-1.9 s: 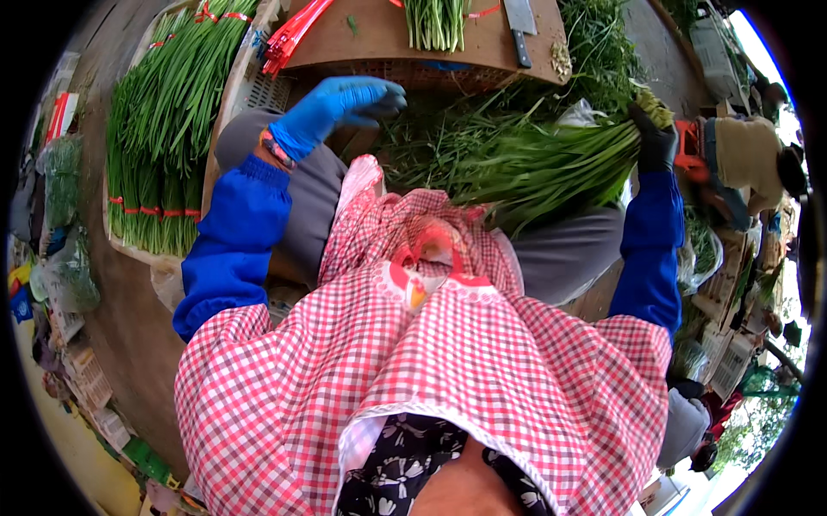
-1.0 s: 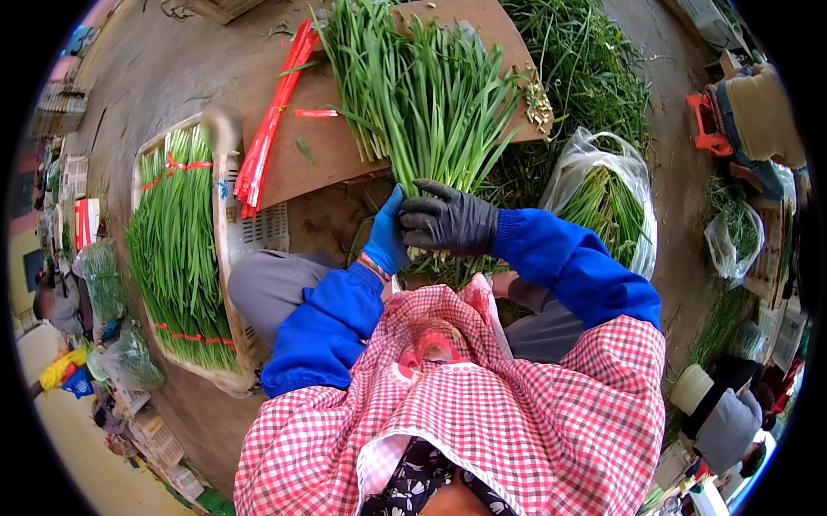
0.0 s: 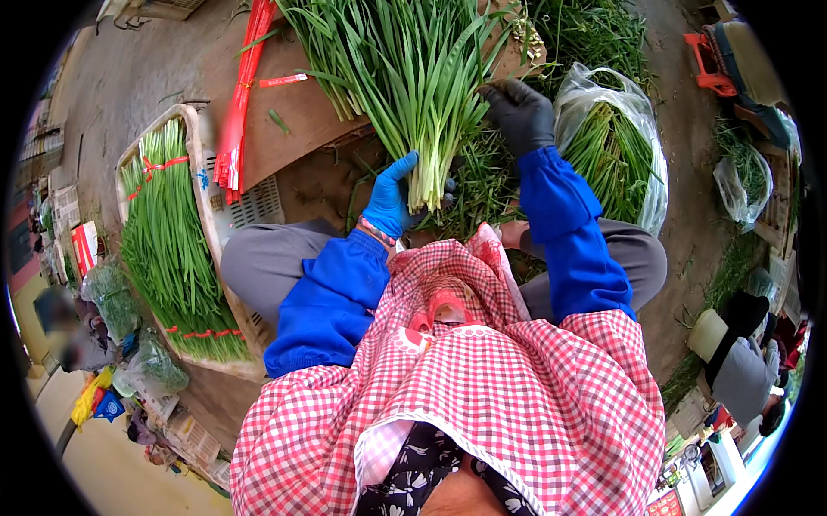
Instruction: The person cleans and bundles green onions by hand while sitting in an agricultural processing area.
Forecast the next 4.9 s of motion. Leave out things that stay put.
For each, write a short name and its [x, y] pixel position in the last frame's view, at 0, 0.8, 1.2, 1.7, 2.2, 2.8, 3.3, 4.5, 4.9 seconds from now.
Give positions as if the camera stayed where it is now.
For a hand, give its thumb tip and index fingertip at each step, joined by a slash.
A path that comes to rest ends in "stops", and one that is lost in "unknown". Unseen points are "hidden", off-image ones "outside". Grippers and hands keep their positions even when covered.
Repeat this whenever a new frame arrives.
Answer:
bunch of trimmed green onions: [424, 88] [428, 66] [393, 92] [355, 211] [307, 243] [316, 272] [342, 248] [578, 191] [540, 64]
left hand: [409, 152]/[442, 153] [417, 164]/[432, 162] [353, 222]/[363, 201] [226, 296]/[229, 250] [204, 320]/[197, 296] [215, 323]/[212, 303] [229, 305]/[238, 279] [403, 170]/[476, 119] [450, 167]/[453, 103]
right hand: [490, 89]/[491, 88] [425, 205]/[438, 163] [475, 236]/[467, 210] [444, 282]/[438, 262] [451, 287]/[446, 271] [457, 206]/[456, 194] [372, 361]/[360, 351] [575, 171]/[479, 101] [549, 62]/[515, 42]

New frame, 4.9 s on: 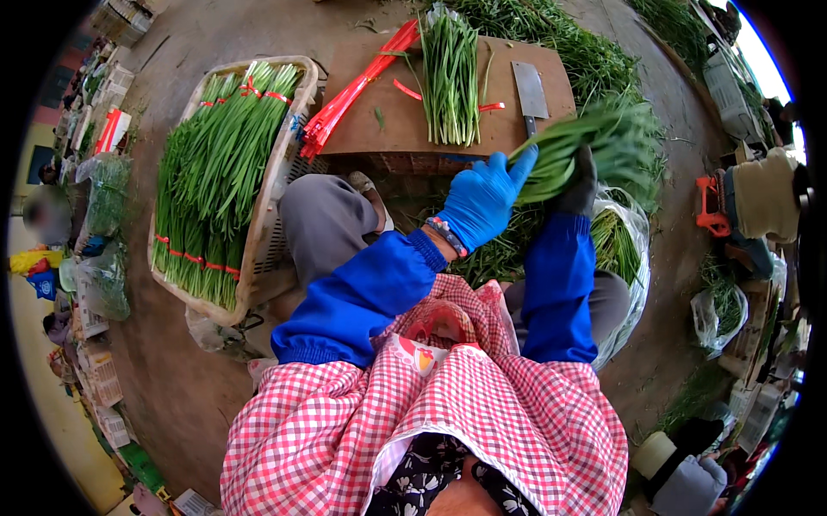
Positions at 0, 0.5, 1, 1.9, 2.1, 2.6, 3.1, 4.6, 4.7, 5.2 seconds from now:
bunch of trimmed green onions: [581, 144] [448, 72] [437, 88] [450, 73] stops
bunch of green onions with brownish ends: hidden hidden hidden hidden hidden hidden [578, 268] [559, 232] [554, 243] [552, 250]
left hand: [504, 194]/[527, 148] [458, 119]/[425, 89] [447, 118]/[426, 101] [417, 121]/[407, 108] [403, 114]/[393, 101] [392, 115]/[380, 105] [467, 124]/[467, 105] [573, 219]/[569, 212] stops
right hand: [586, 149]/[569, 133] [457, 58]/[450, 59] [441, 63]/[462, 51] [501, 113]/[508, 98] [512, 152]/[516, 140] [570, 212]/[569, 188] [585, 300]/[588, 296] [554, 242]/[574, 234] [564, 252]/[578, 238] [584, 208]/[594, 208]

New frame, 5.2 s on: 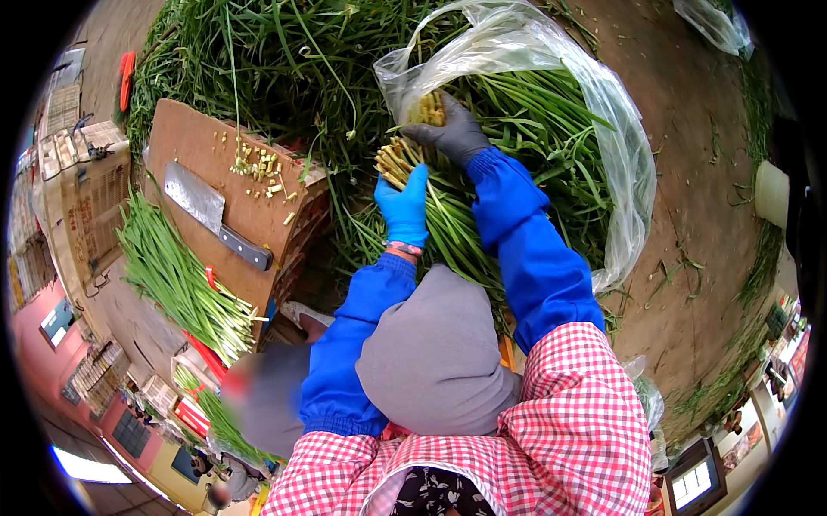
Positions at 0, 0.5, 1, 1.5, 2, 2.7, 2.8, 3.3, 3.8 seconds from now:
bunch of green onions with brownish ends: [442, 219] [492, 226] [397, 193] [374, 226] [234, 259] [300, 418] [321, 406] [357, 409] [138, 456]
left hand: [422, 167]/[405, 155] [485, 220]/[474, 175] [426, 213]/[419, 194] [293, 205]/[291, 126] [96, 341]/[85, 295] [266, 464]/[247, 435] [276, 445]/[265, 417] [276, 413]/[314, 377] unknown
right hand: [411, 130]/[428, 94] [506, 189]/[523, 175] [395, 199]/[417, 138] [439, 203]/[423, 79] [605, 305]/[599, 267] [369, 352]/[306, 324] [388, 375]/[334, 343] [376, 404]/[338, 370] unknown

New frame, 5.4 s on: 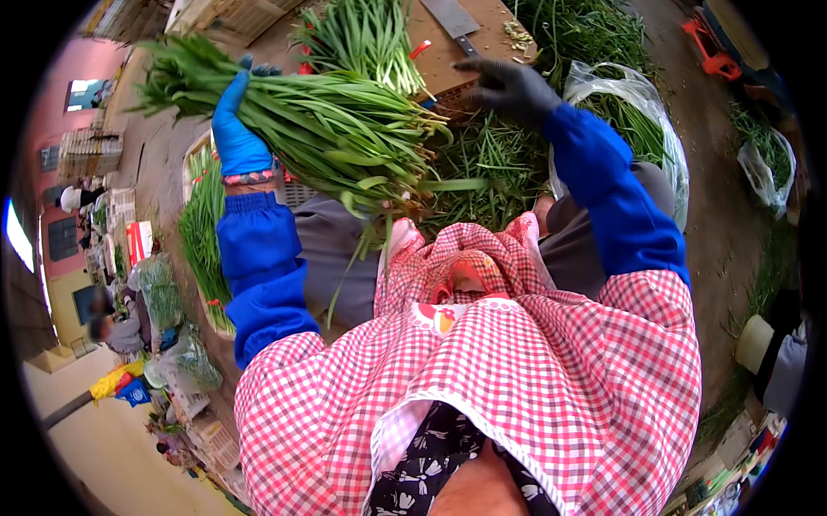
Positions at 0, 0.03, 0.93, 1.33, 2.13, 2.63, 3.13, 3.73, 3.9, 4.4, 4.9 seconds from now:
bunch of green onions with brownish ends: [304, 123] [304, 129] [270, 177] [270, 180] [271, 175] [253, 204] [285, 165] [261, 170] [255, 172] [268, 161] [289, 168]
left hand: [252, 70]/[263, 57] [237, 86]/[247, 74] [172, 199]/[180, 182] [172, 189]/[174, 169] [167, 185]/[165, 163] [139, 214]/[140, 194] [174, 199]/[181, 180] [163, 219]/[168, 198] [159, 216]/[163, 195] [156, 219]/[161, 198] [180, 206]/[190, 183]
right hand: [464, 97]/[455, 61] [469, 119]/[457, 76] [493, 186]/[480, 157] [386, 155]/[388, 188] [392, 202]/[391, 227] [341, 180]/[291, 122] [411, 169]/[365, 193] [475, 190]/[470, 159] [405, 170]/[398, 154] [451, 174]/[440, 154] [367, 156]/[356, 140]

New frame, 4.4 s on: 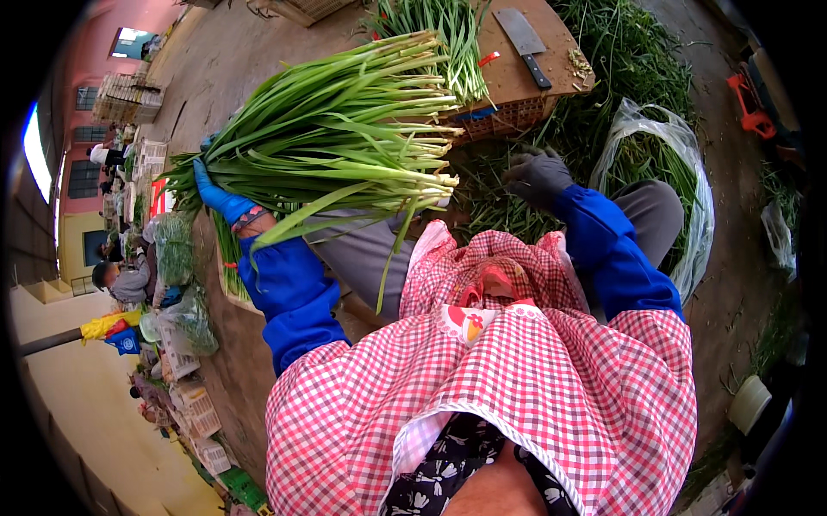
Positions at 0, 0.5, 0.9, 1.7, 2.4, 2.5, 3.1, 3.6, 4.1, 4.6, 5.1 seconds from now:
bunch of green onions with brownish ends: [323, 132] [341, 143] [346, 141] [361, 107] [333, 89] [334, 92] [342, 98] [334, 103] [341, 109] [339, 107] [341, 101]
left hand: [195, 163]/[206, 142] [224, 155]/[238, 136] [223, 158]/[237, 137] [339, 86]/[344, 78] [223, 119]/[231, 100] [227, 126]/[233, 108] [228, 133]/[234, 116] [220, 140]/[228, 123] [227, 138]/[233, 120] stops
right hand: [500, 180]/[493, 159] [426, 146]/[418, 129] [487, 122]/[480, 117] [508, 165]/[498, 157] [534, 170]/[539, 147] [518, 174]/[521, 139] [477, 176]/[474, 189] [467, 157]/[454, 153] [477, 196]/[474, 203] [449, 191]/[416, 191] [440, 203]/[435, 224]

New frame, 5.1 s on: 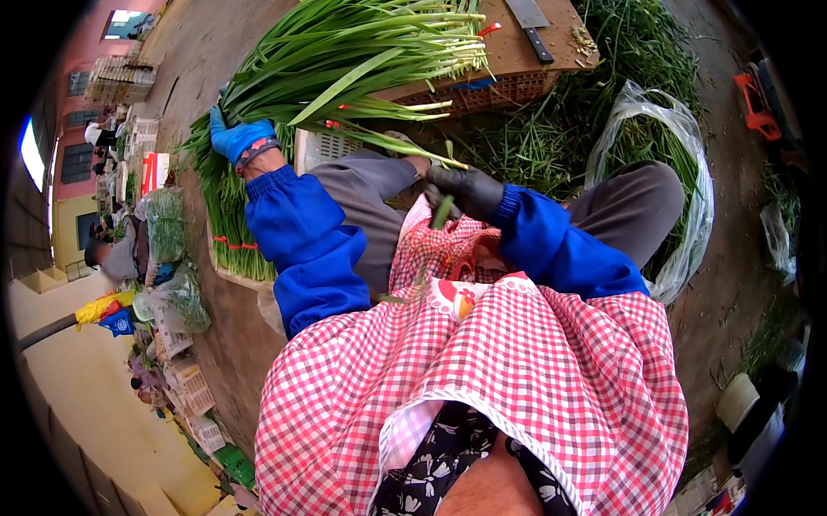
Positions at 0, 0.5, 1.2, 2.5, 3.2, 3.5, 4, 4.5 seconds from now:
bunch of green onions with brownish ends: [333, 67] [334, 72] [338, 70] [354, 88] [364, 91] [351, 96] [351, 94] [339, 88]
left hand: [212, 105]/[221, 86] [211, 108]/[221, 89] [221, 128]/[231, 108] [245, 109]/[255, 95] [254, 119]/[261, 103] [244, 120]/[252, 105] [243, 123]/[249, 109] [229, 130]/[237, 110]
right hand: [434, 170]/[428, 192] [481, 159]/[475, 143] [483, 164]/[477, 145] [475, 134]/[474, 111] [441, 121]/[440, 109] [513, 182]/[507, 171] [447, 169]/[434, 157] [474, 160]/[466, 126]

